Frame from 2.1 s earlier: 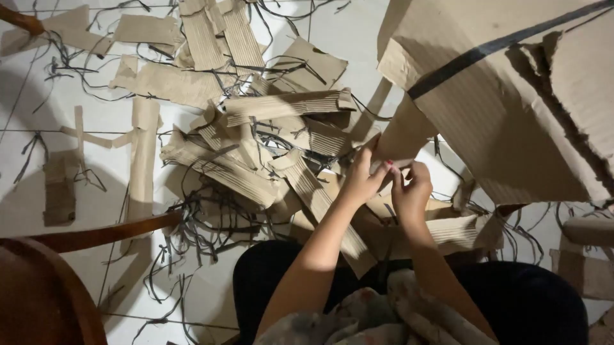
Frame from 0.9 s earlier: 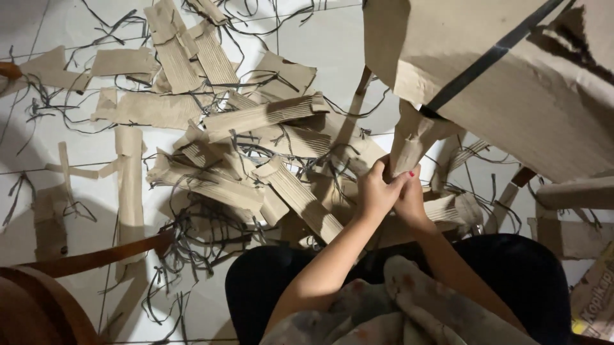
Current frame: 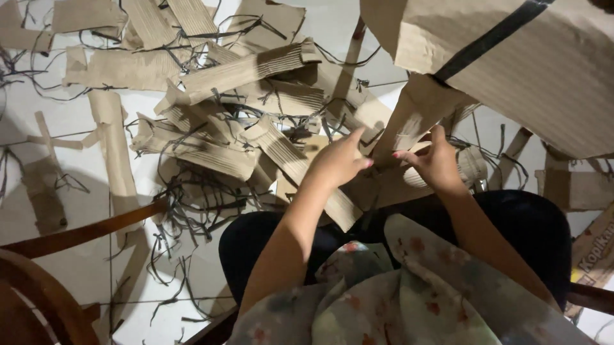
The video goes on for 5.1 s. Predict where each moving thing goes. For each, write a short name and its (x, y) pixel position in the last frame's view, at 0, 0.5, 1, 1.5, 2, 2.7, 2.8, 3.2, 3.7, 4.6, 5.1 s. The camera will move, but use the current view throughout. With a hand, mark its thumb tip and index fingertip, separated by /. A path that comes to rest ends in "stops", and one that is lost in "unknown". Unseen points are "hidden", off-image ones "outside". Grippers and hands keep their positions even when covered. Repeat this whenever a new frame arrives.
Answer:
wide black plastic string: hidden (368, 195) (392, 162) (401, 164) (420, 172) (465, 125) (463, 123) (422, 133) (426, 113) (375, 111) (396, 116)
left hand: (367, 161)/(361, 129) (361, 201)/(347, 189) (373, 165)/(375, 174) (378, 156)/(371, 161) (388, 170)/(376, 169) (379, 240)/(362, 229) (397, 206)/(378, 201) (381, 155)/(373, 153) (370, 118)/(363, 114) (383, 114)/(381, 109) (409, 115)/(408, 111)
right hand: (390, 155)/(425, 135) (371, 181)/(383, 176) (411, 163)/(409, 159) (428, 176)/(420, 169) (458, 178)/(451, 173) (470, 120)/(476, 126) (474, 130)/(466, 125) (469, 116)/(468, 115) (433, 106)/(437, 105) (433, 120)/(437, 118) (419, 106)/(451, 105)

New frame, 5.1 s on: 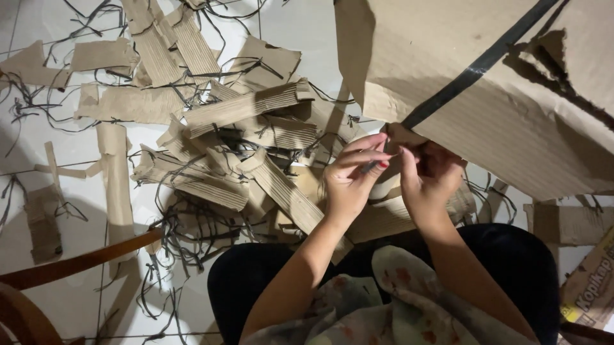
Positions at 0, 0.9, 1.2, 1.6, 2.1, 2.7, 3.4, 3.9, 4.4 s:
wide black plastic string: (380, 158) (416, 169) (411, 169) (410, 166) (411, 160) (405, 161) (394, 155) (399, 148) (405, 150)
left hand: (390, 159)/(389, 156) (406, 165)/(418, 164) (404, 166)/(413, 162) (406, 164)/(414, 160) (403, 159)/(406, 146) (404, 170)/(401, 169) (381, 135)/(388, 148) (364, 133)/(373, 137) (400, 148)/(398, 152)
right hand: (401, 149)/(430, 149) (411, 180)/(408, 175) (410, 181)/(421, 168) (423, 174)/(419, 175) (425, 165)/(408, 169) (413, 174)/(411, 172) (406, 185)/(407, 192) (424, 173)/(422, 177) (424, 177)/(429, 177)

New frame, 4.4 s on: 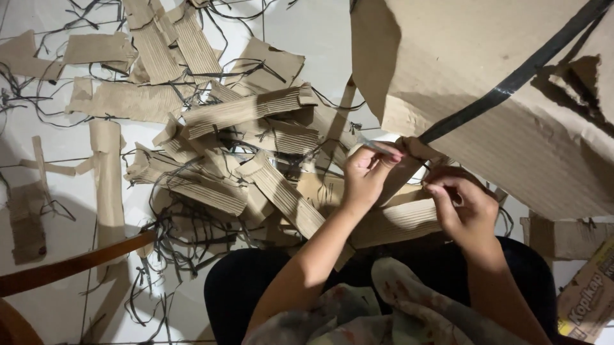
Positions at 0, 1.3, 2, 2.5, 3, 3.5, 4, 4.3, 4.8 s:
wide black plastic string: (410, 156) (408, 160) (400, 153) (395, 154) (399, 161) (397, 162) (401, 167) (398, 160) (419, 157)
left hand: (405, 154)/(403, 158) (401, 159)/(399, 157) (401, 157)/(395, 149) (396, 157)/(393, 154) (396, 172)/(376, 141) (391, 172)/(366, 149) (387, 161)/(366, 166) (382, 161)/(366, 145) (329, 239)/(324, 222)
right hand: (428, 183)/(432, 185) (412, 163)/(411, 171) (416, 164)/(405, 166) (408, 161)/(404, 164) (398, 176)/(402, 175) (395, 180)/(402, 176) (415, 183)/(418, 187) (419, 189)/(423, 183) (358, 226)/(356, 221)

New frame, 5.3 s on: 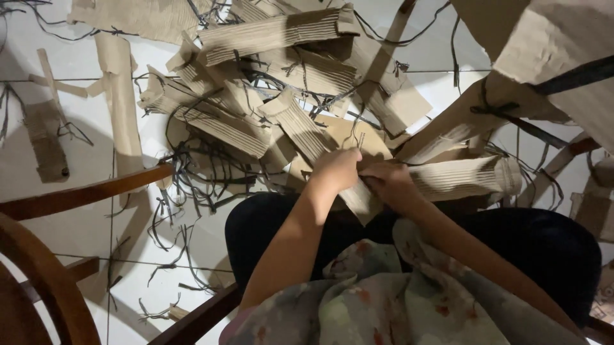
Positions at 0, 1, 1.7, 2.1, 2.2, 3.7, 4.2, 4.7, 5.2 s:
thin black plastic string: (363, 173) (379, 156) (395, 151) (400, 152) (403, 151) (456, 145) (451, 136) (426, 138) (430, 149)
left hand: (349, 169)/(358, 159) (356, 119)/(362, 117) (354, 147)/(355, 143) (400, 143)/(405, 141) (396, 140)/(401, 138) (399, 99)/(392, 89) (369, 97)/(371, 96) (419, 144)/(417, 138) (416, 154)/(424, 157)
right hand: (363, 179)/(359, 174) (398, 170)/(389, 168) (410, 169)/(404, 169) (415, 163)/(410, 161) (420, 163)/(415, 161) (454, 113)/(460, 117) (461, 121)/(463, 132) (427, 171)/(422, 163) (427, 156)/(434, 152)

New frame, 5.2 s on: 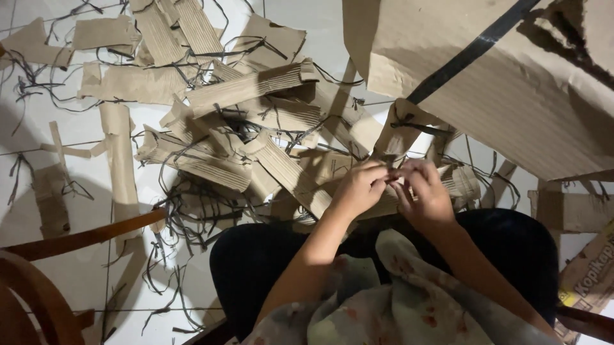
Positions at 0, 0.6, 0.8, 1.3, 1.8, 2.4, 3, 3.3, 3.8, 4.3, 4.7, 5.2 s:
thin black plastic string: (392, 172) (390, 164) (389, 166) (387, 174) (386, 170) (388, 163) (390, 163) (392, 167) (379, 161) (387, 161) stops
left hand: (382, 178)/(390, 180) (385, 163)/(383, 158) (384, 162)/(386, 158) (387, 185)/(385, 170) (367, 169)/(375, 171) (364, 153)/(375, 162) (364, 150)/(372, 164) (374, 161)/(386, 162) (377, 169)/(385, 171) (383, 157)/(384, 157) (384, 162)/(382, 155) (379, 166)/(376, 141)
right hand: (391, 179)/(396, 174) (395, 173)/(385, 171) (388, 176)/(385, 172) (387, 185)/(387, 185) (397, 189)/(395, 188) (400, 180)/(408, 185) (401, 182)/(405, 188) (395, 189)/(397, 194) (382, 173)/(375, 167) (390, 165)/(385, 169) (394, 163)/(388, 164) (394, 161)/(388, 161)

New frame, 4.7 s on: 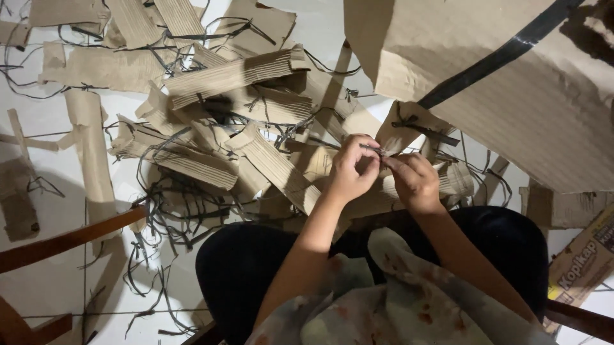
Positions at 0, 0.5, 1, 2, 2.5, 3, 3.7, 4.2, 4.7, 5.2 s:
thin black plastic string: hidden hidden hidden hidden hidden hidden (284, 141) (300, 146) (353, 187) (355, 179)
left hand: (380, 156)/(378, 149) (375, 161)/(373, 134) (380, 160)/(357, 132) (364, 151)/(348, 153) (331, 184)/(332, 172) (338, 204)/(338, 192) (316, 192)/(315, 196) (314, 190)/(309, 190) (339, 191)/(345, 186) (340, 165)/(343, 166)
right hand: (391, 157)/(384, 159) (390, 155)/(384, 156) (386, 162)/(386, 160) (393, 162)/(396, 160) (386, 203)/(386, 198) (348, 202)/(343, 192) (300, 165)/(297, 150) (310, 157)/(307, 154) (364, 193)/(367, 185) (380, 197)/(369, 187)

